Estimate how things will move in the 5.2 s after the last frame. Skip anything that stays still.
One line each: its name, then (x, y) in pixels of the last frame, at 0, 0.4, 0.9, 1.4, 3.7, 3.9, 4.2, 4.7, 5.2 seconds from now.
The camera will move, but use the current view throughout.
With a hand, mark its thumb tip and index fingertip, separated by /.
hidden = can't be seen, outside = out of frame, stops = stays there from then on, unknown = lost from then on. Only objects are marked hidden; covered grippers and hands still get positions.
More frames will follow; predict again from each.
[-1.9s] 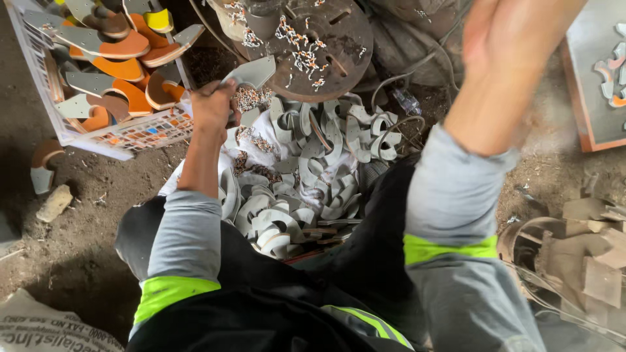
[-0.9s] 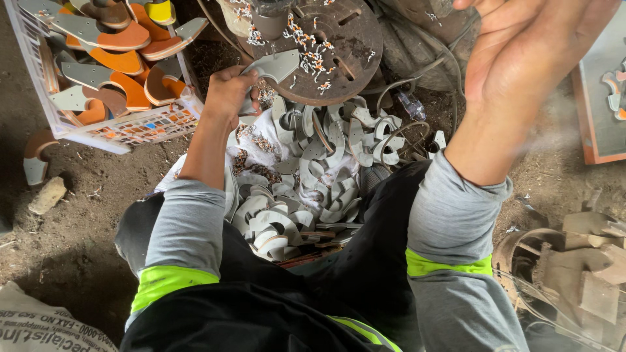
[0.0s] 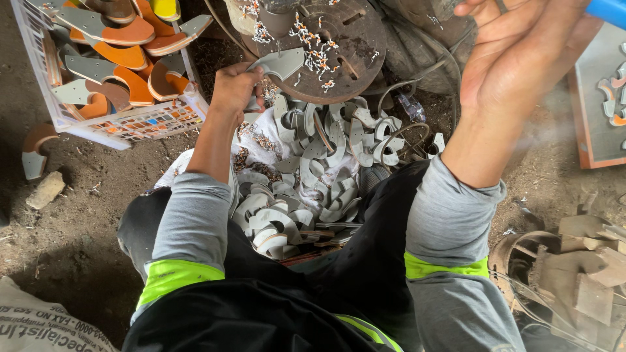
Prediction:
blue drill press lever handle: (608, 12) (420, 49) hidden hidden hidden hidden hidden hidden hidden
curved grey laminated piece: hidden hidden hidden hidden hidden hidden hidden (297, 166) (287, 96)
left hand: (262, 69)/(266, 72) (262, 69)/(264, 72) (259, 67)/(265, 69) (254, 61)/(255, 62) (296, 142)/(290, 137) (314, 180)/(309, 176) (332, 217)/(331, 207) (287, 182)/(288, 168) (280, 108)/(279, 100)
right hand: outside (466, 70)/(437, 78) unknown

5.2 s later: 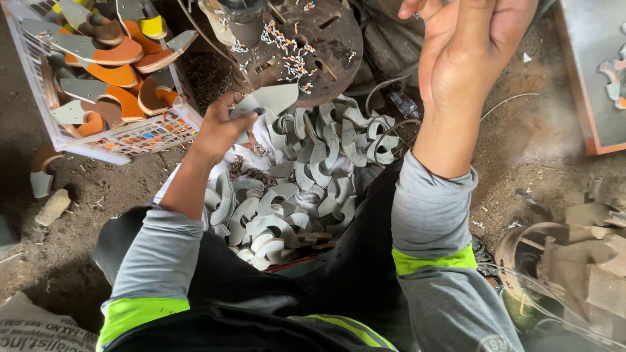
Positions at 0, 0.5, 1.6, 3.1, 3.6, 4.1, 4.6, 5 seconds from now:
blue drill press lever handle: hidden outside outside outside outside (343, 27) outside outside
curved grey laminated piece: (262, 102) (237, 80) (235, 79) (240, 78) (239, 77) (239, 77) (243, 69) (250, 69)
left hand: (255, 115)/(255, 107) (225, 82)/(228, 91) (222, 82)/(226, 91) (227, 80)/(231, 87) (227, 79)/(231, 88) (226, 82)/(231, 88) (229, 77)/(235, 82) (237, 75)/(242, 77)
right hand: outside outside outside outside outside (376, 52)/(362, 50) outside outside

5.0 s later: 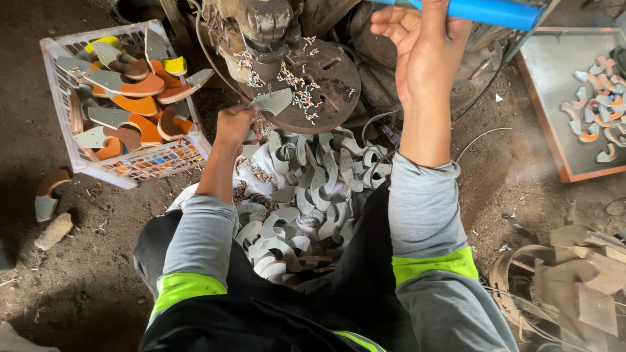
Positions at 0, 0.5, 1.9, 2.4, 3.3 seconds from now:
blue drill press lever handle: (469, 9) (441, 26) hidden hidden (353, 81)
right hand: outside (436, 7)/outside unknown

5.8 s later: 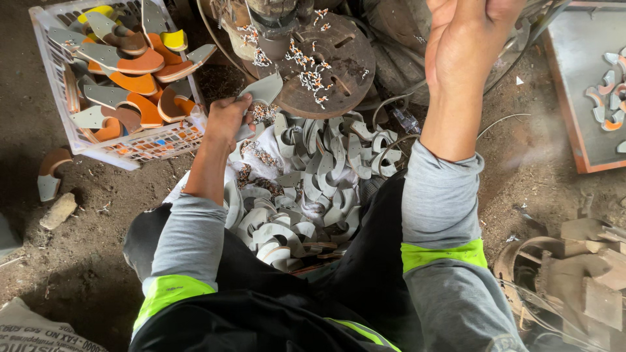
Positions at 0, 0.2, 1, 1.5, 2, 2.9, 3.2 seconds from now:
blue drill press lever handle: hidden hidden hidden (374, 62) (408, 54) (505, 31) (505, 31)
curved grey laminated piece: (258, 93) (258, 93) (259, 94) (261, 96) (262, 94) (271, 89) (272, 89)
left hand: (250, 96)/(253, 105) (250, 98)/(254, 104) (251, 96)/(255, 104) (252, 96)/(253, 106) (253, 97)/(256, 101) (260, 93)/(264, 94) (261, 93)/(264, 94)
right hand: outside outside outside (411, 72)/(389, 82) unknown

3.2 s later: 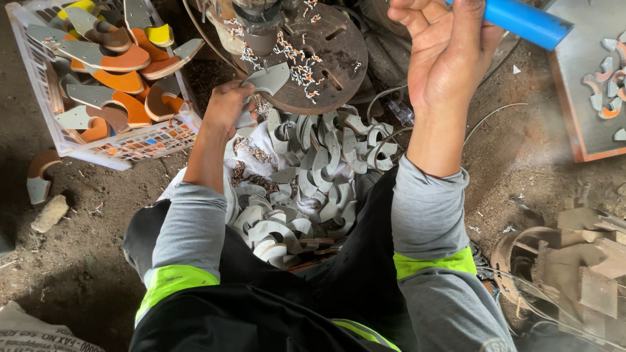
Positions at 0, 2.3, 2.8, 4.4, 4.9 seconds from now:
blue drill press lever handle: (499, 14) hidden (482, 11) hidden (490, 22)
left hand: (253, 86)/(256, 87) (250, 78)/(255, 83) (249, 77)/(254, 81) (308, 189)/(304, 190) (334, 200)/(330, 189)
right hand: outside outside (462, 1)/outside unknown

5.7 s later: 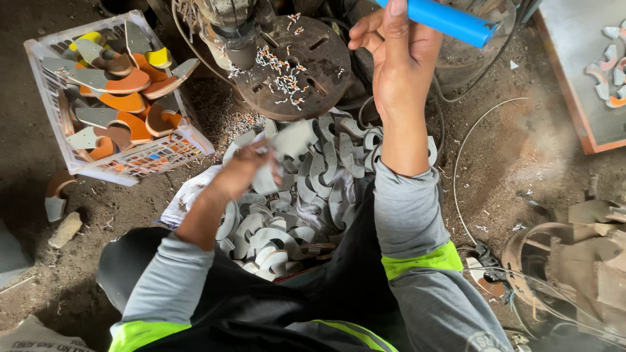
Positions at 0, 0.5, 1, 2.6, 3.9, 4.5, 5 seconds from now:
blue drill press lever handle: (430, 14) outside outside hidden outside (458, 18) (384, 46)
curved grey laminated piece: (284, 145) (244, 103) (244, 102) (244, 101) (254, 95) (253, 95) (251, 91)
left hand: (273, 158)/(277, 150) (238, 106)/(242, 115) (238, 104)/(241, 114) (237, 101)/(242, 106) (247, 100)/(248, 108) (246, 100)/(248, 108) (243, 96)/(246, 98)
right hand: (398, 6)/(389, 5) outside outside outside outside (423, 17)/(419, 3) (413, 41)/(393, 53)

